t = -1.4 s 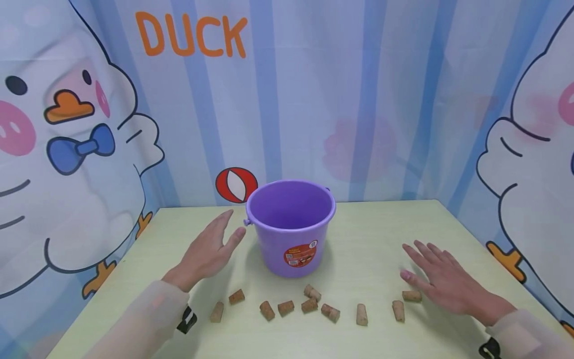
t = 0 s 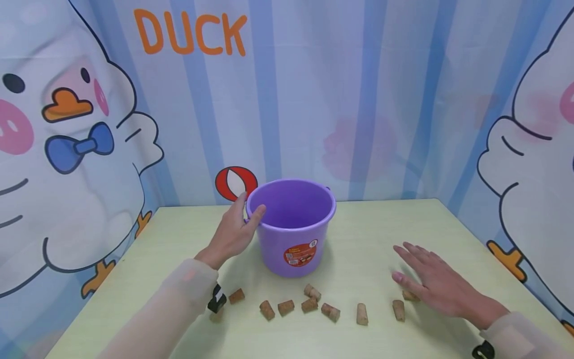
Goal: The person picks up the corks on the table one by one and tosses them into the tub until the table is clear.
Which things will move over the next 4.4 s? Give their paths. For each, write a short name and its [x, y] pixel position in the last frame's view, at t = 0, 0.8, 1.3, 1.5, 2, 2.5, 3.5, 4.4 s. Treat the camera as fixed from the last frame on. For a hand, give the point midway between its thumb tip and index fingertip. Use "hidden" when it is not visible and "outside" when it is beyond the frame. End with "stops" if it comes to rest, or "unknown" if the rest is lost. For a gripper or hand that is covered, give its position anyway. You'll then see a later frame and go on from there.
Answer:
right hand: [386, 255] [383, 256] [384, 258] [384, 258] [385, 260] [387, 271] [398, 287] [400, 288]

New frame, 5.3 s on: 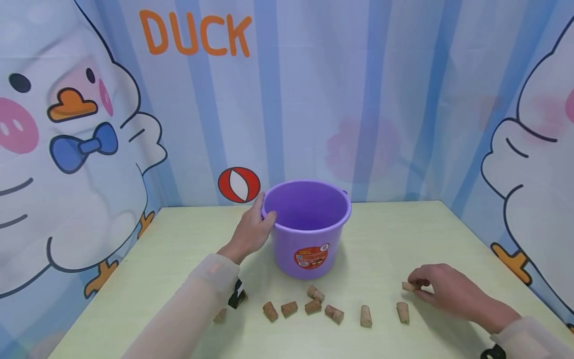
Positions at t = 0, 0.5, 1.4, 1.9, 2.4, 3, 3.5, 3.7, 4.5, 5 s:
tan cork: [411, 286] [407, 278] [397, 261] [390, 249] [384, 243] [377, 234] [373, 227] [370, 224] [362, 215] [355, 210]
right hand: [399, 284] [395, 276] [385, 258] [379, 248] [374, 242] [370, 235] [366, 227] [364, 225] [357, 216] [349, 212]

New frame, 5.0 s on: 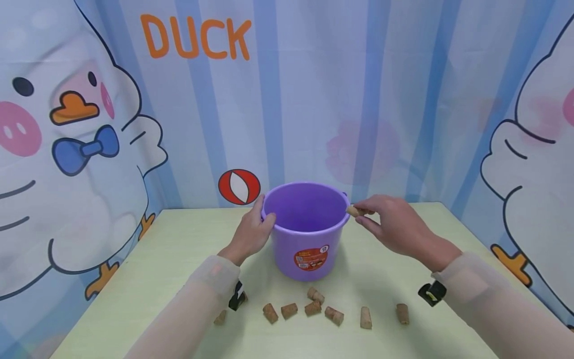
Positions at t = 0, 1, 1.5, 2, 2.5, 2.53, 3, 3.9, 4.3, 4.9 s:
tan cork: [354, 211] [335, 207] [331, 208] [327, 210] hidden hidden hidden hidden hidden hidden
right hand: [348, 213] [330, 210] [324, 211] [321, 213] [323, 209] [323, 208] [328, 207] [339, 213] [347, 219] [354, 228]

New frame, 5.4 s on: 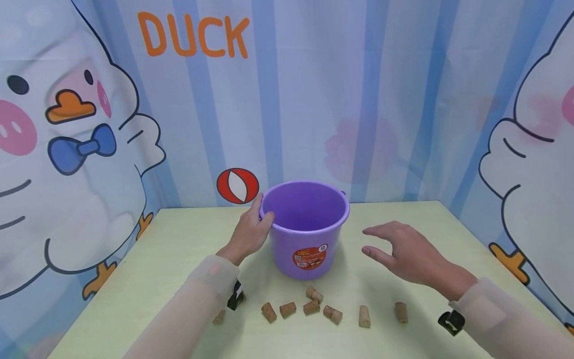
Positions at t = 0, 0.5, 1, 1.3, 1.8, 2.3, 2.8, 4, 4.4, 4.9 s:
right hand: [357, 236] [360, 246] [364, 259] [367, 265] [371, 274] [378, 284] [384, 295] [390, 305] [391, 306] [389, 299]

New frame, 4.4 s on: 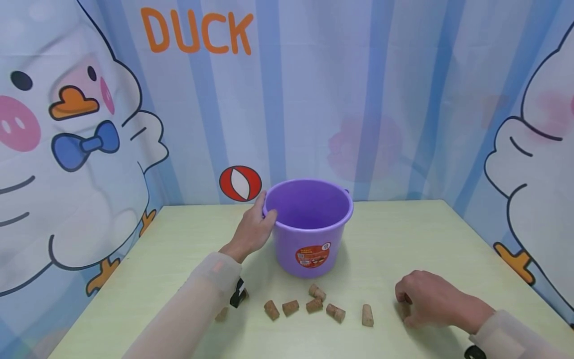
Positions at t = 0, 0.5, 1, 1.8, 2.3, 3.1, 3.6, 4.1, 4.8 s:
tan cork: [405, 310] [401, 302] [396, 287] [387, 271] [382, 263] [373, 247] [370, 235] [364, 230] [358, 220]
right hand: [394, 305] [393, 298] [387, 283] [379, 269] [373, 264] [364, 249] [360, 239] [355, 234] [350, 225]

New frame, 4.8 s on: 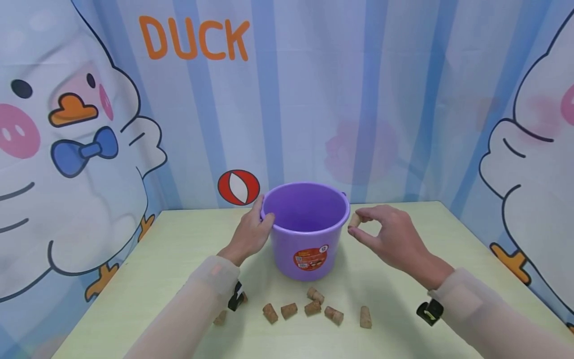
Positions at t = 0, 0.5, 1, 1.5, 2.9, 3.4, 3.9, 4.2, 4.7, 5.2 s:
tan cork: [354, 221] [349, 215] [345, 211] [341, 210] hidden hidden hidden hidden hidden hidden
right hand: [347, 227] [342, 214] [338, 210] [333, 216] [324, 208] [324, 206] [330, 211] [331, 215] [338, 220] [342, 231]

